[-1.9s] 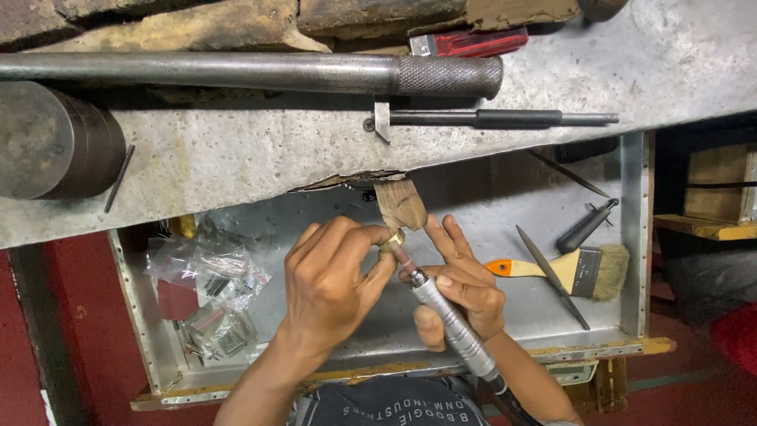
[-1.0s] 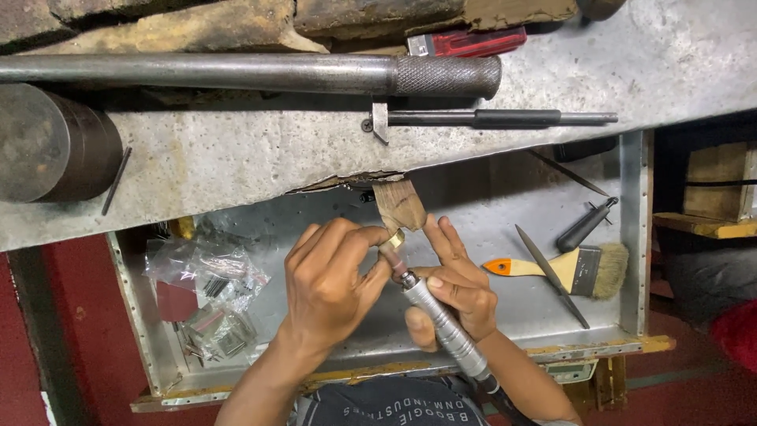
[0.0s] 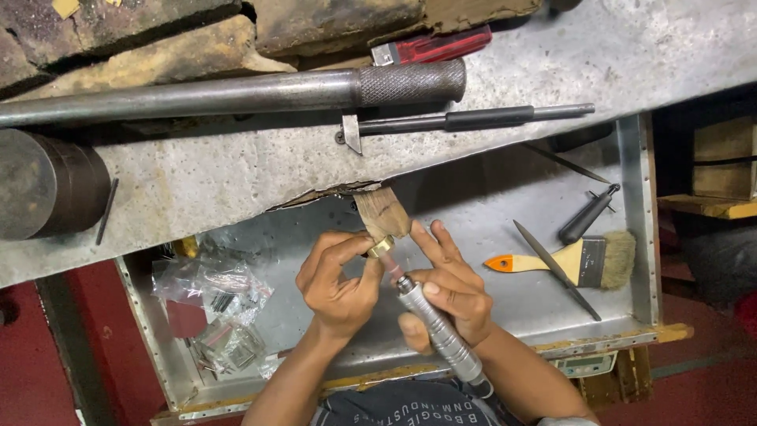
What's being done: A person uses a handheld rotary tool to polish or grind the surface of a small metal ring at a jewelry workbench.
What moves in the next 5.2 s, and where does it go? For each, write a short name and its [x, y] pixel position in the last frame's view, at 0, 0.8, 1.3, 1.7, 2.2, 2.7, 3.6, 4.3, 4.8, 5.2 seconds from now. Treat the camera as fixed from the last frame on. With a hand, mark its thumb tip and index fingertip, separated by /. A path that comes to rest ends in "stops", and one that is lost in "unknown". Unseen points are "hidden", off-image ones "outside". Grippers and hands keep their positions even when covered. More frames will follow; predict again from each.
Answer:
left hand: [377, 251]/[368, 243] [378, 245]/[369, 242] [374, 237]/[373, 241] [373, 242]/[372, 244] [369, 239]/[372, 243] [374, 243]/[369, 243] [369, 237]/[374, 240] [365, 246]/[370, 247] stops
right hand: [404, 323]/[420, 286] [409, 320]/[419, 287] [407, 313]/[410, 285] [399, 322]/[403, 293] [401, 315]/[407, 291] [408, 312]/[422, 283] [403, 314]/[411, 288] stops

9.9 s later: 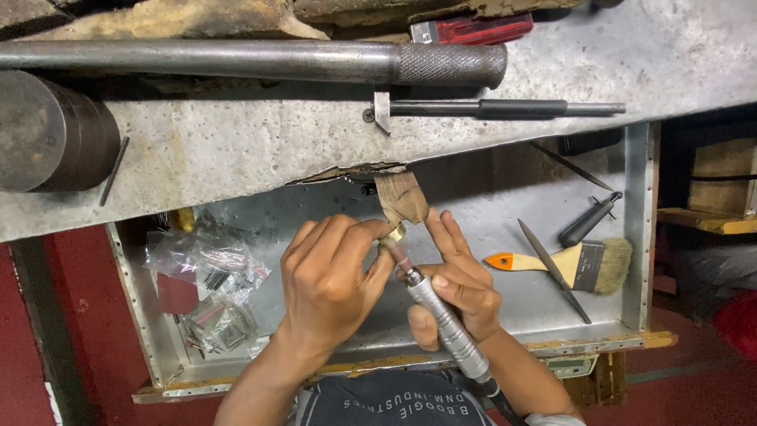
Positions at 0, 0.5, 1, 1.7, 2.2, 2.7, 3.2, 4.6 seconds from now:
right hand: [410, 308]/[415, 284] [415, 298]/[422, 273] [414, 322]/[429, 284] [411, 311]/[432, 280] [412, 307]/[417, 284] [407, 313]/[415, 284] [413, 309]/[433, 278] [410, 308]/[421, 280]

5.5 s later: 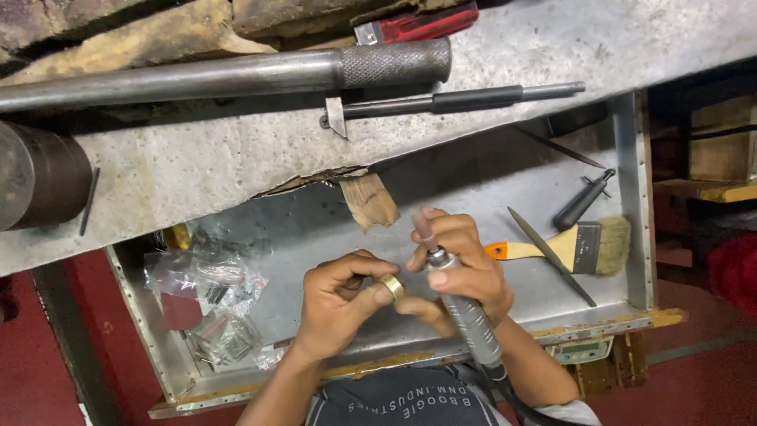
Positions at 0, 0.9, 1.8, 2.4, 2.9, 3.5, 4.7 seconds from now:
small gold metal ring: [390, 288] [375, 270] [361, 243] [361, 236] [361, 240] [354, 244] [351, 242]
silver handheld rotary tool: [465, 308] [448, 299] [453, 308] [448, 301] [465, 269] [467, 263] [467, 260]
left hand: [391, 289]/[392, 271] [381, 296]/[367, 252] [367, 238]/[359, 232] [366, 242]/[350, 222] [359, 244]/[348, 228] [349, 244]/[343, 229] [345, 245]/[343, 232]
right hand: [399, 306]/[429, 278] [385, 286]/[410, 271] [444, 262]/[407, 260] [429, 294]/[440, 266] [443, 273]/[446, 248] [449, 264]/[449, 240] [448, 263]/[451, 243]

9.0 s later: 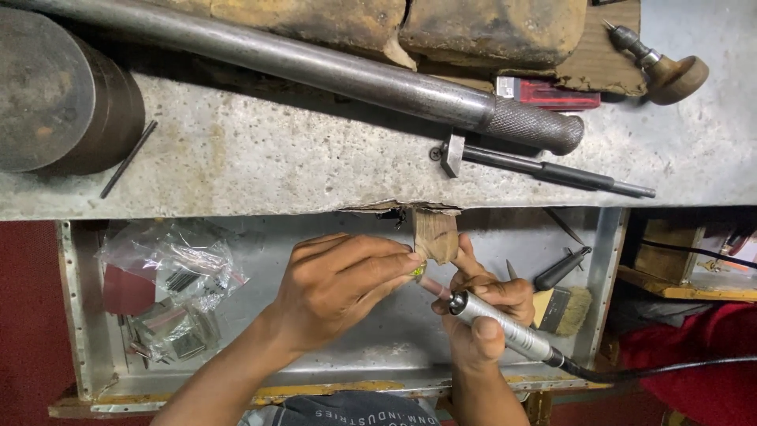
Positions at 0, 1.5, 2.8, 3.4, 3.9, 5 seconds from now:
left hand: [414, 272]/[415, 260] [403, 269]/[408, 262] [403, 270]/[407, 262] [404, 270]/[408, 261] [395, 268]/[407, 265] [395, 270]/[409, 265]
right hand: [484, 323]/[485, 298] [488, 312]/[483, 290] [486, 313]/[480, 290] [496, 314]/[490, 294] [490, 310]/[486, 292] [488, 307]/[483, 290]

